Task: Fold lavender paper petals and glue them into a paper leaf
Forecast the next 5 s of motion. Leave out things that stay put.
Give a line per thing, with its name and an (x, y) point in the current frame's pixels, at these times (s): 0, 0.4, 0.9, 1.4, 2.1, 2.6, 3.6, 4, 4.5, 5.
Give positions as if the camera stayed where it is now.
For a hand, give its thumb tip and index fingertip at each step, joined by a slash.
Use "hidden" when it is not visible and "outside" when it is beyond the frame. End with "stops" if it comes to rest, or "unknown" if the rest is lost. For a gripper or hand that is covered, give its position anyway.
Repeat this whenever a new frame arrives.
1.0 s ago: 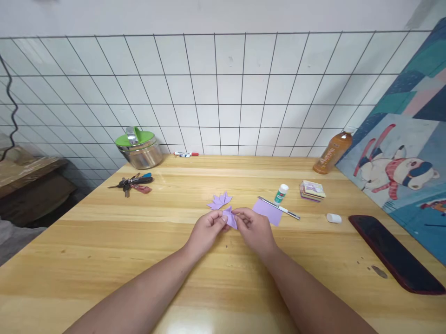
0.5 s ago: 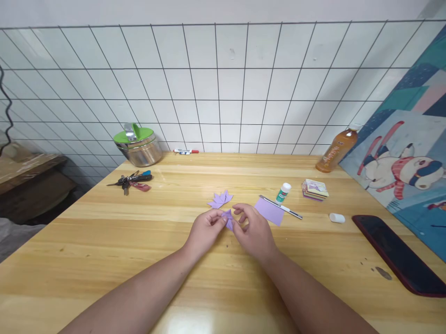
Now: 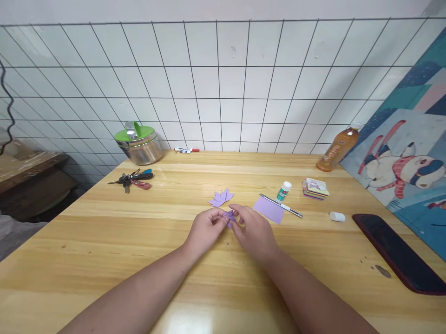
right hand: (234, 221)/(230, 207) (239, 216)/(234, 213) (240, 222)/(232, 214) (240, 221)/(230, 220) (238, 219)/(232, 219) (237, 220)/(233, 218) (236, 222)/(230, 221) (243, 224)/(229, 212) (237, 219)/(230, 216) (234, 222)/(228, 220)

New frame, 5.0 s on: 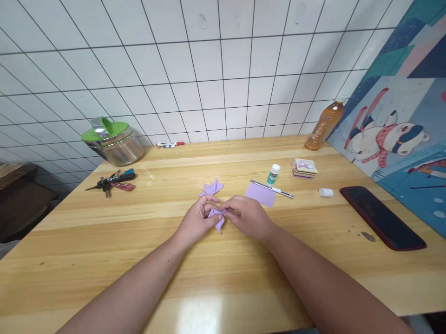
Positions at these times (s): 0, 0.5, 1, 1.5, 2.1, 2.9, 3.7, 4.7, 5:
folded lavender paper petal: (218, 218) (219, 217) (220, 219) (221, 212) (217, 211) (217, 210) (219, 207) stops
left hand: (225, 215)/(219, 203) (226, 216)/(220, 199) (227, 218)/(222, 197) (222, 208)/(221, 206) (219, 205)/(220, 209) (222, 207)/(221, 211) (228, 216)/(227, 210) (228, 214)/(227, 213) (227, 212)/(226, 213)
right hand: (225, 213)/(220, 211) (227, 209)/(217, 204) (225, 213)/(221, 211) (228, 205)/(226, 204) (229, 213)/(218, 207) (228, 208)/(222, 209) (230, 209)/(225, 208) (224, 210)/(226, 209) (225, 208)/(227, 203)

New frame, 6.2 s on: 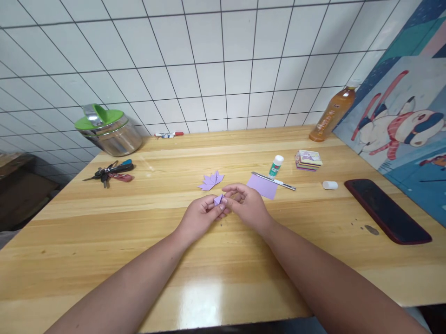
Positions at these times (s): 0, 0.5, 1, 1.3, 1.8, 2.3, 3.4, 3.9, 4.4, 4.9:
left hand: (229, 205)/(228, 206) (228, 206)/(228, 207) (228, 207)/(228, 211) (224, 201)/(224, 206) (225, 202)/(223, 205) (227, 203)/(222, 209) (224, 205)/(222, 210) (224, 205)/(220, 211) (221, 199)/(220, 199) (222, 201)/(221, 200)
right hand: (224, 200)/(223, 191) (224, 199)/(225, 200) (224, 198)/(228, 201) (223, 199)/(223, 201) (224, 202)/(226, 206) (224, 201)/(222, 200) (227, 197)/(224, 200) (228, 198)/(225, 200) (228, 201)/(220, 189) (228, 203)/(219, 193)

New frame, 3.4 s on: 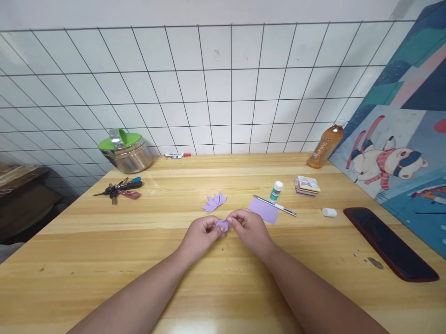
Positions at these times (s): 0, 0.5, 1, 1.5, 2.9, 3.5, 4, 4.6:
folded lavender paper petal: (223, 225) (222, 226) (220, 220) stops
left hand: (227, 227)/(225, 233) (226, 227)/(222, 234) (224, 221)/(223, 221) (225, 224)/(224, 222) (224, 222)/(223, 220) (223, 222)/(223, 220) (227, 223)/(227, 221) (229, 226)/(230, 218)
right hand: (230, 219)/(227, 222) (231, 221)/(228, 222) (231, 224)/(224, 211) (231, 226)/(222, 215) (240, 225)/(223, 219) (230, 227)/(222, 222) (229, 224)/(224, 224) (229, 223)/(227, 213)

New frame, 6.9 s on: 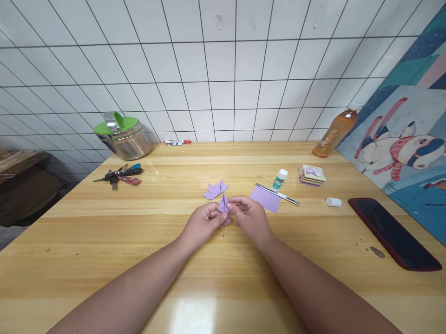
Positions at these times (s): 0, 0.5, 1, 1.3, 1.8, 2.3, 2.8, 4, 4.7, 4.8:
left hand: (230, 214)/(231, 211) (228, 214)/(227, 216) (229, 211)/(226, 216) (230, 218)/(227, 224) (235, 217)/(236, 223) (233, 216)/(234, 219) (227, 209)/(228, 216) (223, 207)/(222, 205) (219, 211)/(223, 209) (219, 211)/(224, 209)
right hand: (229, 205)/(225, 204) (227, 206)/(228, 211) (227, 208)/(226, 205) (233, 202)/(231, 206) (234, 200)/(233, 205) (232, 199)/(231, 202) (227, 208)/(226, 210) (226, 213)/(225, 215) (232, 208)/(231, 209) (232, 209)/(231, 210)

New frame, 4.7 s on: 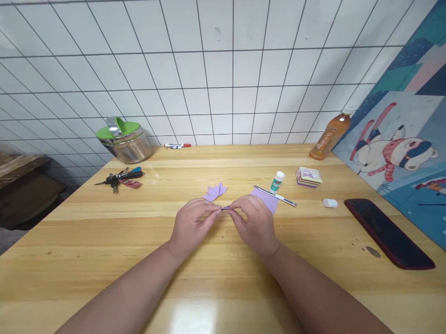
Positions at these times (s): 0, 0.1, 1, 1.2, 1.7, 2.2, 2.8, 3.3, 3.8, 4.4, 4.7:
left hand: (218, 212)/(222, 210) (218, 212)/(223, 210) (222, 212)/(222, 212) (223, 212)/(224, 213) (223, 214)/(226, 211) (224, 217)/(228, 217) (224, 216)/(228, 217) (226, 213)/(226, 220) (221, 209)/(224, 216) (221, 207)/(222, 208) (221, 207)/(224, 209)
right hand: (231, 210)/(230, 211) (230, 210)/(229, 212) (230, 210)/(228, 210) (230, 211)/(228, 209) (230, 211)/(227, 212) (229, 213)/(226, 214) (230, 212)/(230, 215) (228, 207)/(228, 207) (229, 208)/(235, 216) (232, 212)/(229, 195) (231, 213)/(220, 207)

